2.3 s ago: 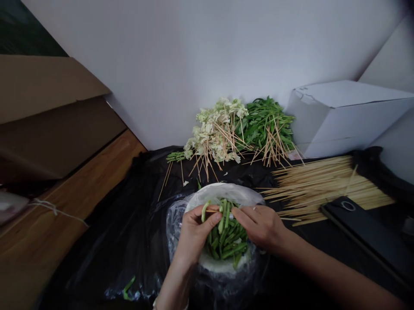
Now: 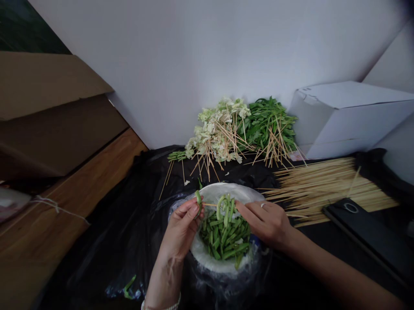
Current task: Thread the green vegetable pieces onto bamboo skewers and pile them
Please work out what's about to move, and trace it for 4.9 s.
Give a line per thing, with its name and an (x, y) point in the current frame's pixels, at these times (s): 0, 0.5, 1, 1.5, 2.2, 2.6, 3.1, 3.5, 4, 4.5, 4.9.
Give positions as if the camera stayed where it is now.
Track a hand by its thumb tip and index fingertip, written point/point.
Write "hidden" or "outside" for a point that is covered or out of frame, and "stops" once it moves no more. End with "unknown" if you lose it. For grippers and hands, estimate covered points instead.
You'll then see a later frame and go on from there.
green vegetable piece: (199, 198) (202, 200) (213, 205) (215, 201) (215, 201) (214, 202) (213, 203) (213, 203) (213, 203) (213, 205) (212, 207)
left hand: (200, 206)/(199, 200) (205, 210)/(202, 202) (214, 212)/(211, 205) (213, 225)/(219, 222) (215, 230)/(221, 228) (207, 211)/(203, 204) (203, 208)/(199, 202) (203, 208)/(200, 202) (202, 208)/(199, 202) (204, 208)/(201, 204) (208, 210)/(205, 206)

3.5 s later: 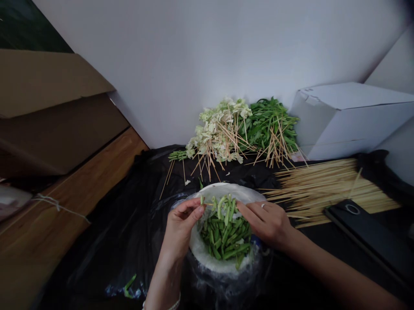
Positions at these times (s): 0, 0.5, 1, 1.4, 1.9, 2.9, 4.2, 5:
green vegetable piece: (202, 201) (201, 201) (204, 202) (207, 204) (210, 206) stops
left hand: (205, 208)/(201, 202) (204, 207)/(201, 202) (205, 208)/(203, 204) (210, 210)/(206, 206) (213, 212)/(209, 209) (226, 235)/(230, 230) (212, 228)/(216, 229) (216, 232)/(222, 227)

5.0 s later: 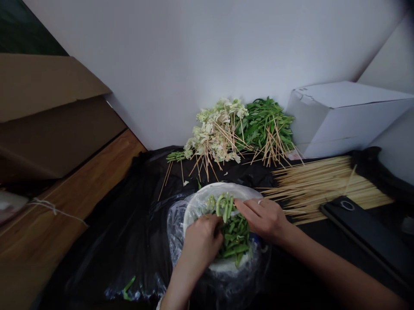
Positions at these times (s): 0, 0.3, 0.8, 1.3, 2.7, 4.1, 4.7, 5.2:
green vegetable piece: (213, 202) (213, 203) (215, 198) (217, 195) (215, 203) hidden hidden hidden
green vegetable piece: hidden hidden (215, 220) (191, 193) (208, 199) (211, 197) (207, 199) (208, 199)
left hand: (214, 231)/(220, 226) (206, 225)/(209, 223) (209, 227)/(211, 230) (187, 200)/(187, 194) (207, 207)/(206, 205) (199, 210)/(200, 204) (201, 204)/(199, 199) (201, 206)/(199, 201)
right hand: (241, 212)/(235, 202) (241, 212)/(235, 202) (245, 207)/(237, 200) stops

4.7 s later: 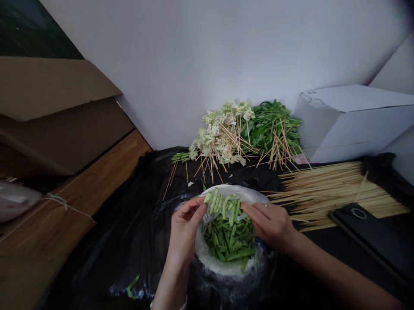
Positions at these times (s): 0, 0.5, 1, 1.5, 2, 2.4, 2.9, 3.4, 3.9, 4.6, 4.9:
bamboo skewer: (232, 205) (232, 205) (232, 205) (233, 209) (231, 204) (212, 189) (191, 194) (174, 171) (177, 162) (179, 169) (179, 169)
bamboo skewer: hidden hidden hidden hidden hidden hidden hidden hidden hidden (288, 184) (277, 180)
green vegetable piece: (207, 199) (208, 200) (210, 201) (215, 206) (208, 199) (179, 177) (145, 176) hidden hidden hidden hidden
left hand: (207, 205)/(205, 200) (208, 207)/(205, 202) (206, 205)/(206, 203) (215, 212)/(210, 205) (214, 207)/(211, 202) (198, 201)/(192, 189) (207, 199)/(214, 199) (181, 168)/(180, 169) (183, 166)/(181, 164) (221, 224)/(228, 218) (220, 212)/(232, 208)
right hand: (253, 212)/(242, 207) (254, 212)/(241, 206) (254, 213)/(241, 208) (253, 216)/(239, 211) (250, 215)/(242, 204) (254, 209)/(246, 208) (247, 224)/(241, 210) (250, 216)/(244, 204) (255, 205)/(250, 195) (289, 190)/(285, 193) (291, 184)/(285, 184)

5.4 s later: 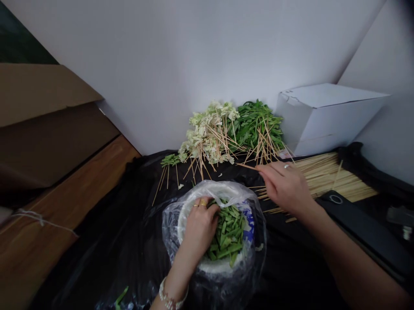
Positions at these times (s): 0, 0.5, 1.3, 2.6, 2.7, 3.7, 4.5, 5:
bamboo skewer: (255, 169) (224, 205) (217, 208) (220, 216) (219, 222) (225, 205) (217, 213) (217, 213)
green vegetable piece: hidden (206, 208) (197, 204) (202, 212) (214, 220) (223, 206) (222, 209) (222, 210)
green vegetable piece: hidden hidden hidden hidden hidden (209, 219) (195, 209) (197, 209)
left hand: (213, 216)/(222, 213) (208, 213)/(206, 209) (200, 209)/(197, 203) (205, 222)/(201, 214) (214, 226)/(210, 218) (214, 226)/(209, 229) (197, 217)/(198, 210) (199, 218)/(197, 211)
right hand: (265, 175)/(255, 169) (240, 209)/(228, 201) (238, 211)/(225, 203) (235, 221)/(226, 217) (234, 224)/(224, 219) (240, 211)/(228, 202) (239, 218)/(226, 210) (238, 216)/(225, 210)

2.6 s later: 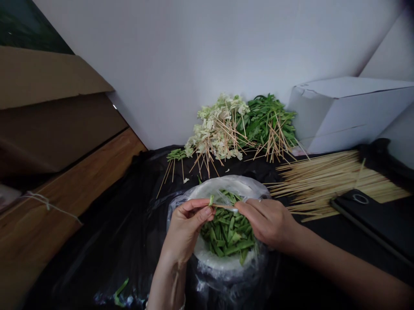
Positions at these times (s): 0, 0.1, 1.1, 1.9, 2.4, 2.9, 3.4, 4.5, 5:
bamboo skewer: (230, 208) (229, 214) (235, 196) (227, 204) (227, 204) (228, 209) (229, 201) (230, 200) (227, 203)
green vegetable piece: (211, 201) (223, 211) (233, 197) (232, 201) (232, 201) (228, 207) (231, 202) (232, 199) (230, 202)
green vegetable piece: hidden hidden (218, 211) (202, 199) (205, 199) (213, 203) (226, 204) (226, 203) (224, 206)
left hand: (215, 211)/(210, 203) (224, 216)/(220, 209) (222, 218)/(217, 221) (205, 207)/(206, 200) (207, 208)/(204, 202) (217, 213)/(212, 206) (216, 212)/(218, 211) (212, 208)/(208, 201) (206, 206)/(201, 200)
right hand: (247, 213)/(236, 209) (245, 217)/(233, 211) (252, 204)/(239, 194) (251, 211)/(236, 201) (250, 209)/(236, 201) (246, 214)/(236, 208) (247, 209)/(237, 202) (249, 207)/(238, 200) (247, 210)/(236, 203)

